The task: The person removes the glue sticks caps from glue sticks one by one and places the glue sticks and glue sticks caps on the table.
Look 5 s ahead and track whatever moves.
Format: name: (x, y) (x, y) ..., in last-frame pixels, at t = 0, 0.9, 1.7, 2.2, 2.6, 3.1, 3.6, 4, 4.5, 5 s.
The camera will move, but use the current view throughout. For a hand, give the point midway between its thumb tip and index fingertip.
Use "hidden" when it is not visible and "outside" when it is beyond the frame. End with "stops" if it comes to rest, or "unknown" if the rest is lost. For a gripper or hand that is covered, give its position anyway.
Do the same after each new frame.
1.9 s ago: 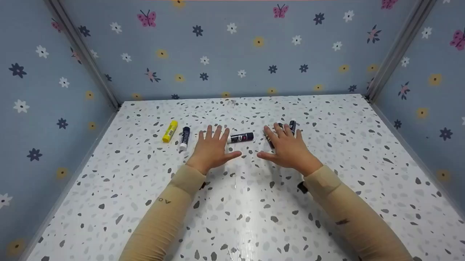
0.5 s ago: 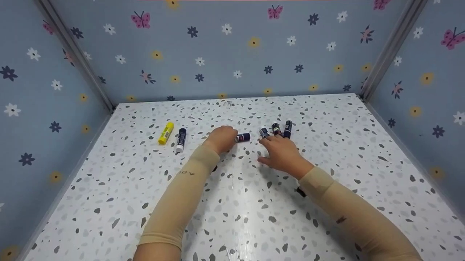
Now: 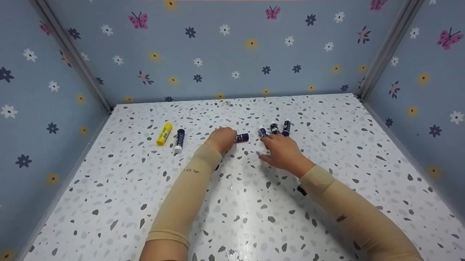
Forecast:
dark glue stick with red-marked label: (238, 138) (235, 130) (244, 137) (246, 138) (247, 138) (245, 140) (244, 143) (235, 142) (231, 151) (229, 157)
dark navy glue stick cap: (245, 137) (244, 128) (254, 136) (256, 138) (255, 137) (252, 139) (251, 142) (260, 140) (262, 152) (261, 175)
left hand: (227, 136) (224, 130) (231, 135) (234, 136) (239, 138) (234, 137) (234, 143) (224, 144) (222, 152) (224, 159)
right hand: (255, 146) (258, 124) (248, 130) (249, 137) (248, 137) (244, 139) (244, 142) (252, 140) (255, 152) (255, 172)

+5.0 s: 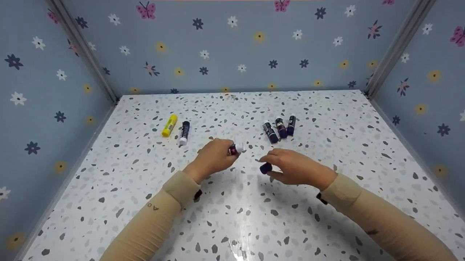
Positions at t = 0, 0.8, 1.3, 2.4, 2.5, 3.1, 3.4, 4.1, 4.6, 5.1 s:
dark glue stick with red-marked label: (234, 150) (234, 154) (236, 150) (238, 181) (238, 182) (237, 185) stops
dark navy glue stick cap: (265, 168) (264, 191) stops
left hand: (229, 151) (233, 155) (235, 152) (235, 183) (235, 184) (233, 187) (232, 184) (218, 147) (200, 127) (184, 130)
right hand: (259, 165) (260, 191) (259, 193) (260, 193) (259, 193) (260, 193) (259, 192) (259, 166) (262, 151) (264, 148)

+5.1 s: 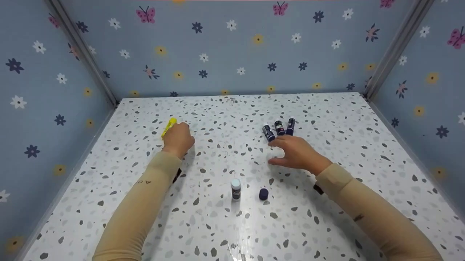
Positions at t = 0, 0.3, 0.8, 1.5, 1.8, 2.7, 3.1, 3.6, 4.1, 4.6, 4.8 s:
navy glue stick with white base: hidden hidden hidden (193, 125) (206, 124) (239, 128) (245, 131) (244, 127) (244, 128) stops
dark navy glue stick cap: (186, 127) (186, 126) (185, 127) (196, 121) (211, 118) (250, 124) (257, 128) (255, 126) (252, 127) (251, 130) (250, 130)
left hand: (184, 133) (183, 134) (181, 135) (187, 132) (199, 130) (227, 128) (233, 128) (235, 126) (234, 123) (230, 128) (230, 130)
right hand: (263, 151) (263, 152) (263, 151) (265, 137) (264, 129) (252, 123) (249, 126) (248, 125) (244, 127) stops

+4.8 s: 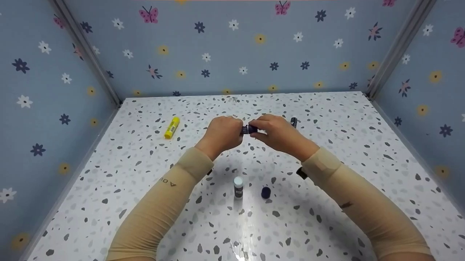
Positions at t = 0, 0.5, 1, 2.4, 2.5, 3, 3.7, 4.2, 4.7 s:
navy glue stick with white base: (245, 130) (233, 131) (222, 133) (226, 140) (226, 140) (230, 141) (236, 152) (235, 162) (236, 168)
dark navy glue stick cap: (253, 129) (261, 130) (266, 134) (263, 174) stops
left hand: (233, 129) (221, 134) (213, 137) (226, 142) (226, 142) (229, 144) (234, 153) (232, 164) (233, 169)
right hand: (245, 129) (253, 129) (258, 133) (258, 173) stops

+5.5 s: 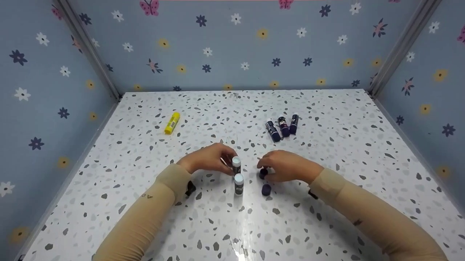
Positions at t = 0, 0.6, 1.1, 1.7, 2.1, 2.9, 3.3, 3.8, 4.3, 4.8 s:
yellow glue stick: (171, 125) (171, 125) (171, 125) hidden hidden (174, 117) (175, 119) (180, 117) (202, 112) (230, 116)
yellow glue stick cap: (177, 115) (177, 115) (177, 115) hidden hidden (177, 115) (177, 116) (184, 113) (209, 107) (239, 113)
left hand: (231, 166) (222, 151) (206, 126) (186, 117) (176, 118) (170, 126) (171, 125) (173, 123) (191, 116) (218, 120)
right hand: (257, 170) (257, 159) (255, 144) (252, 143) (253, 143) (255, 141) (257, 134) (260, 122) (260, 110) (254, 106)

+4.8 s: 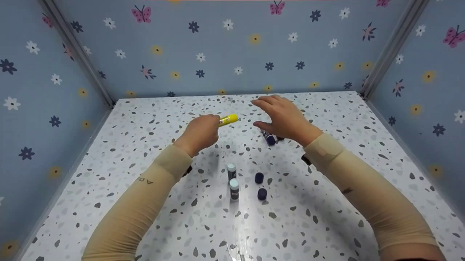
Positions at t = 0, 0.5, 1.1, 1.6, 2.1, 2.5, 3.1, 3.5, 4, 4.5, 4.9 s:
yellow glue stick: (224, 121) (238, 123) (242, 123) (241, 122) (243, 127) (242, 127) (229, 132) (226, 130) stops
yellow glue stick cap: (233, 117) (248, 121) (254, 122) (251, 122) (250, 127) (250, 127) (256, 131) (257, 136) (257, 147) (256, 157) (256, 166)
left hand: (213, 125) (225, 125) (229, 122) (231, 120) (234, 123) (232, 126) (225, 134) (227, 135) (226, 131) (225, 129) (222, 129)
right hand: (248, 110) (243, 114) (246, 121) (243, 121) (242, 127) (242, 126) (249, 130) (249, 134) (251, 145) (251, 156) (252, 162)

